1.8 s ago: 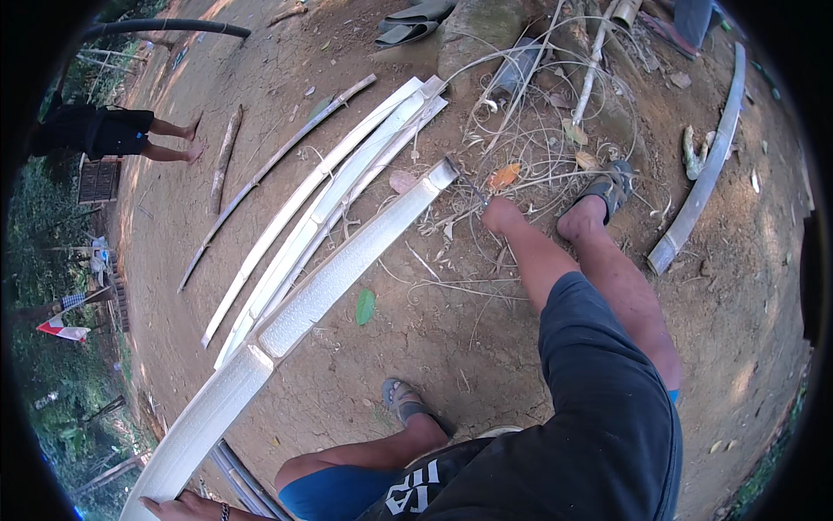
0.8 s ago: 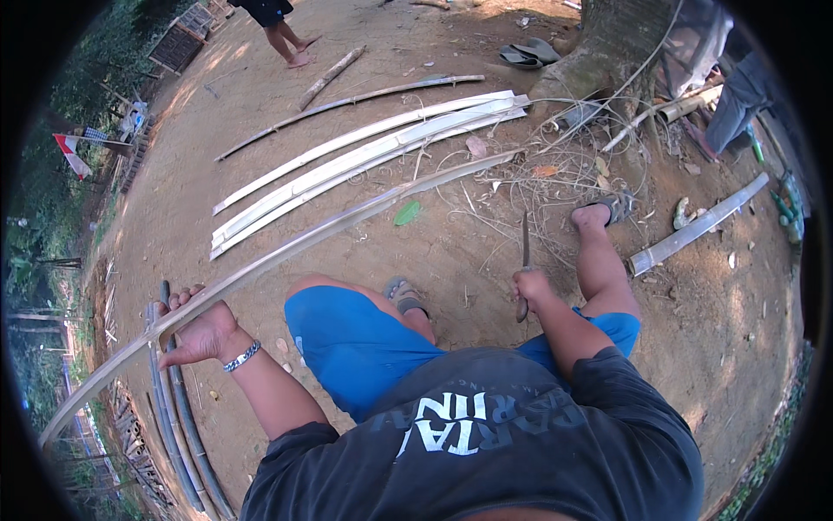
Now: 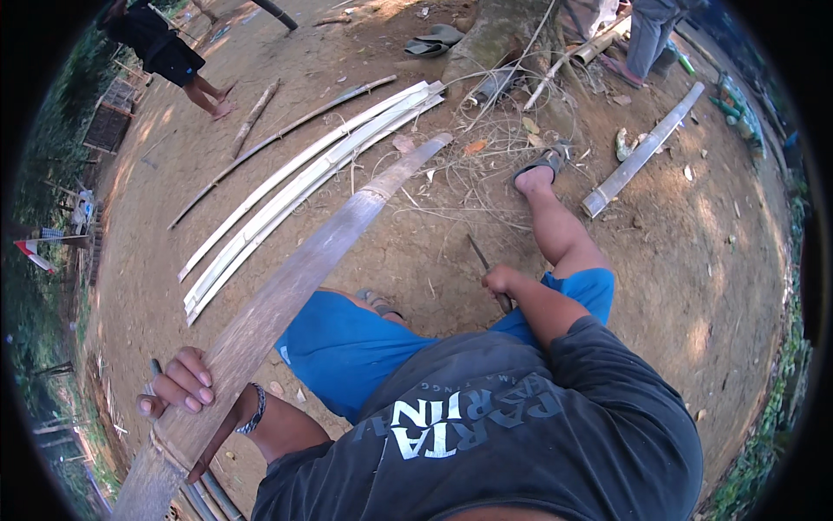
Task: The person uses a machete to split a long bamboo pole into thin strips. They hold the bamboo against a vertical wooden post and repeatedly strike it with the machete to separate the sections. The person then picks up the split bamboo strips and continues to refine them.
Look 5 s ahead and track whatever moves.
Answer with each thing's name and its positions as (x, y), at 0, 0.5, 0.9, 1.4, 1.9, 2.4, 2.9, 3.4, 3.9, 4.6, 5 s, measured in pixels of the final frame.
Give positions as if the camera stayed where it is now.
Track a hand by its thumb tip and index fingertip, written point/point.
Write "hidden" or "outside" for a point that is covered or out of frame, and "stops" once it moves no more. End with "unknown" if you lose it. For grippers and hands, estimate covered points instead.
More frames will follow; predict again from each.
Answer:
long split bamboo strip: (260, 326) (258, 322) (253, 324) (196, 308) (174, 295) (199, 319) (200, 296) (224, 310) (258, 298) (281, 306) (282, 310)
machete: (482, 257) (479, 256) (479, 256) (482, 253) (481, 257) (472, 228) (442, 170) (389, 186) (389, 198) (313, 237) (318, 230)
left hand: (210, 492)/(152, 403) (209, 487)/(153, 402) (204, 485)/(151, 400) (137, 428)/(116, 348) (129, 427)/(98, 334) (138, 431)/(123, 390) (153, 371)/(138, 333) (196, 390)/(169, 355) (227, 377)/(193, 354) (265, 392)/(222, 373) (271, 391)/(229, 374)
right hand: (482, 288)/(485, 290) (484, 292)/(482, 288) (489, 294)/(482, 286) (490, 291)/(486, 285) (485, 281)/(486, 285) (478, 261)/(479, 254) (450, 242)/(453, 238) (418, 258)/(428, 253) (416, 267)/(425, 265) (389, 302)/(396, 287) (397, 286)/(398, 274)

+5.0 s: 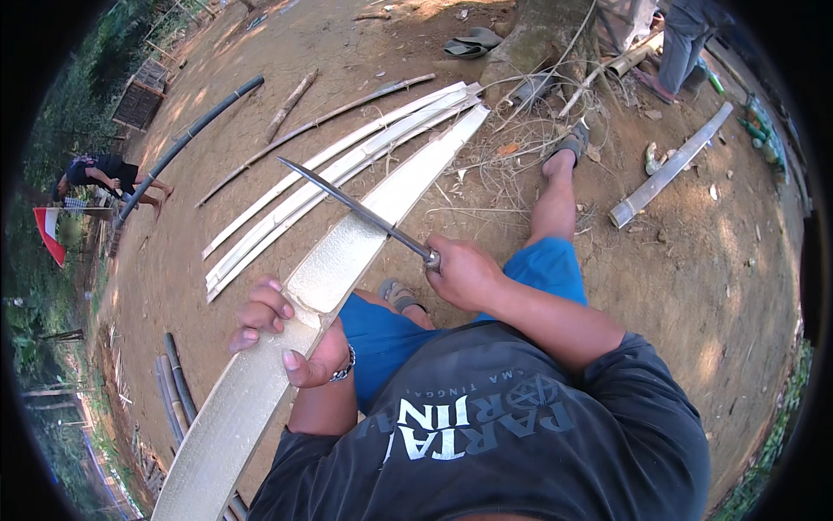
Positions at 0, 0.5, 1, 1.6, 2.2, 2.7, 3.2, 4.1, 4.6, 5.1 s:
long split bamboo strip: (323, 276) (331, 272) (314, 273) (320, 243) (328, 226) (321, 232) (258, 211) (231, 186) (251, 199) (262, 194)
machete: (358, 210) (391, 199) (333, 256) (389, 181) (453, 146) (376, 195) (438, 141) (411, 182) (360, 183) (371, 183)
left hand: (302, 355)/(259, 335) (298, 352)/(257, 330) (279, 350)/(241, 326) (265, 348)/(230, 319) (256, 328)/(220, 302) (241, 342)/(209, 316) (133, 322)/(120, 291) (118, 224)/(110, 191) (112, 256)/(94, 216) (111, 243)/(97, 209)
right hand: (431, 272)/(432, 260) (450, 262)/(450, 250) (443, 264)/(440, 254) (451, 235)/(450, 226) (477, 201)/(479, 197) (455, 207)/(454, 202) (471, 186)/(473, 180) (429, 243)/(429, 227) (430, 241)/(428, 232) (452, 218)/(450, 212)

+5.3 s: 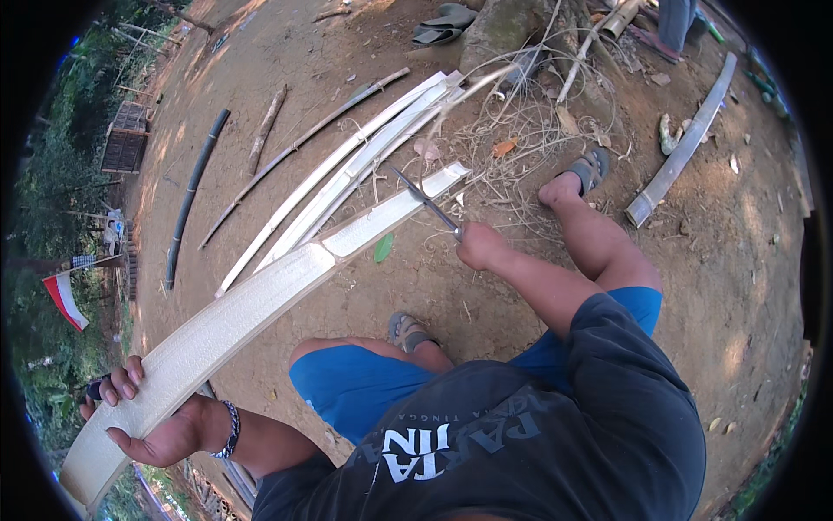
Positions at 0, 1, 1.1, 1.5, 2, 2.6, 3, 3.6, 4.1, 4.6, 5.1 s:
long split bamboo strip: (221, 328) (234, 281) (230, 277) (222, 276) (216, 263) (223, 263) (232, 280) (230, 299) (233, 298) (231, 293) (236, 291)
machete: (426, 201) (354, 239) (385, 221) (394, 210) (485, 176) (474, 184) (355, 208) (405, 200) (461, 177) (467, 184) (489, 183)
left hand: (112, 424)/(93, 395) (87, 363)/(82, 342) (80, 352)/(77, 334) (76, 336)/(75, 319) (71, 307)/(69, 295) (84, 315)/(85, 305) (101, 338)/(106, 333) (107, 355)/(109, 348) (105, 351)/(109, 344) (107, 344)/(109, 338) (114, 346)/(119, 342)
right hand: (462, 245)/(463, 238) (441, 244)/(434, 237) (461, 224)/(457, 220) (459, 225)/(457, 219) (493, 209)/(494, 208) (488, 215)/(491, 215) (418, 230)/(416, 225) (466, 218)/(461, 214) (489, 207)/(487, 204) (502, 212)/(502, 210) (511, 214)/(511, 211)

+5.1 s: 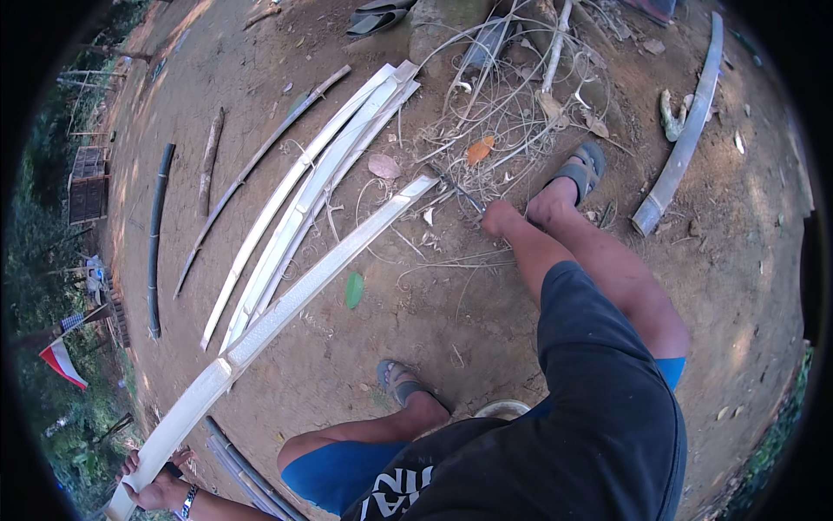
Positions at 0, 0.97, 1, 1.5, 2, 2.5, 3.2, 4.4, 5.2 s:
long split bamboo strip: (210, 384) outside outside outside outside outside outside (244, 508) (248, 503)
machete: (462, 193) (471, 264) (467, 267) (466, 299) (277, 425) (268, 425) (265, 413) (264, 372) (356, 252)
right hand: (493, 227)/(492, 223) (474, 312)/(476, 315) (474, 315)/(476, 318) (474, 349)/(476, 347) (382, 478)/(382, 459) (372, 461)/(364, 447) (384, 454)/(375, 435) (374, 404)/(365, 389) (415, 323)/(412, 309)

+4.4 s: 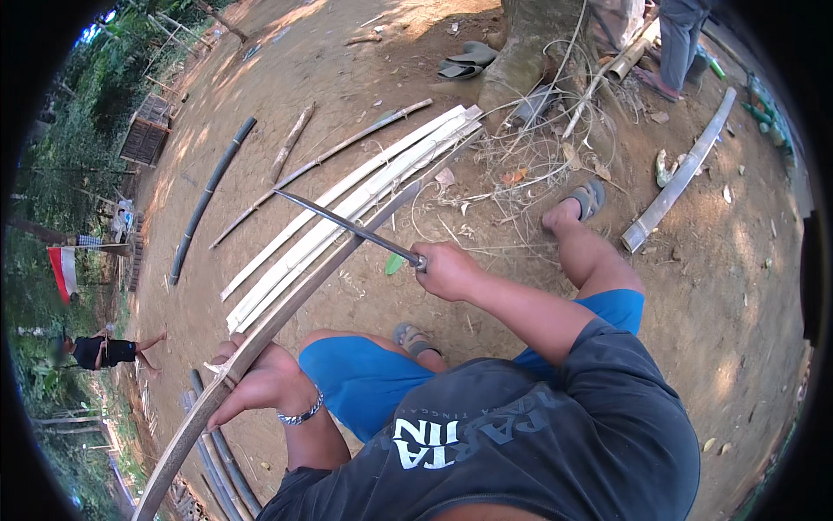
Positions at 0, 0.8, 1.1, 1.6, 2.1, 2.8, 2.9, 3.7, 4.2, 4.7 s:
long split bamboo strip: (273, 323) (288, 310) (281, 298) (208, 287) (206, 288) (264, 295) (260, 296) (258, 301) (260, 304) (250, 315)
machete: (351, 228) (435, 185) (447, 172) (377, 196) (318, 230) (408, 211) (402, 210) (395, 212) (377, 224) (324, 241)
left hand: (216, 437)/(224, 359) (217, 436)/(232, 359) (204, 430)/(219, 354) (83, 414)/(82, 337) (54, 423)/(47, 351) (66, 440)/(77, 391) (62, 436)/(73, 389) (64, 436)/(78, 395) (70, 438)/(85, 398) (72, 446)/(86, 404)
right hand: (423, 275)/(418, 266) (460, 242)/(459, 235) (466, 232)/(463, 226) (426, 259)/(430, 249) (407, 281)/(407, 267) (467, 251)/(464, 247) (461, 249)/(459, 244) (456, 250)/(451, 238) (434, 272)/(426, 250) (395, 287)/(384, 261)

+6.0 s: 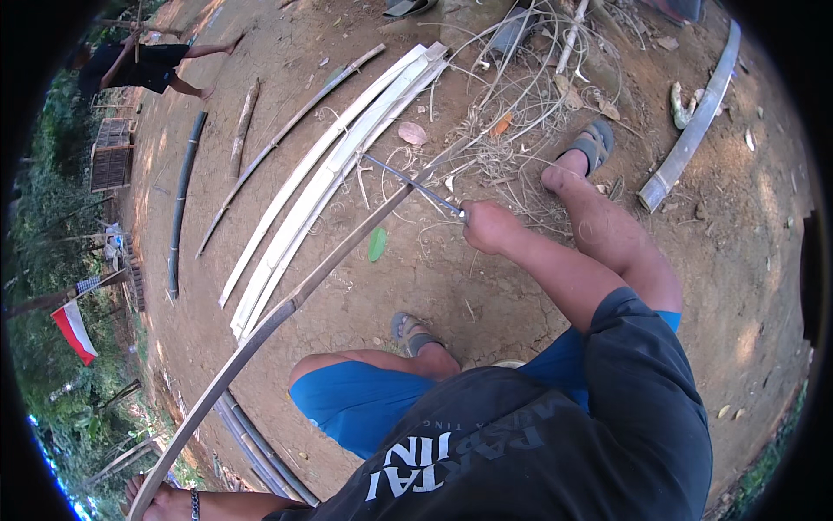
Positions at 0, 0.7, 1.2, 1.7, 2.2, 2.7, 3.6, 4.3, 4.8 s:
long split bamboo strip: (250, 348) (239, 335) (231, 339) (231, 338) (242, 331) (209, 402) (232, 464) (231, 459) (242, 440)
machete: (415, 185) (470, 158) (421, 174) (480, 157) (487, 157) (514, 226) (486, 266) stops
left hand: outside/(119, 485) (99, 494)/(100, 471) (94, 464)/(98, 453) (99, 474)/(99, 450) (115, 481)/(113, 451) (172, 515)/(145, 473) outside/(186, 499) (200, 520)/(200, 500) outside/(201, 502)
right hand: (468, 231)/(466, 224) (492, 193)/(490, 185) (484, 194)/(481, 187) (498, 185)/(499, 178) (496, 199)/(501, 200) (500, 252)/(501, 255) (485, 298)/(486, 300) (482, 301)/(485, 303) (480, 302)/(483, 304)

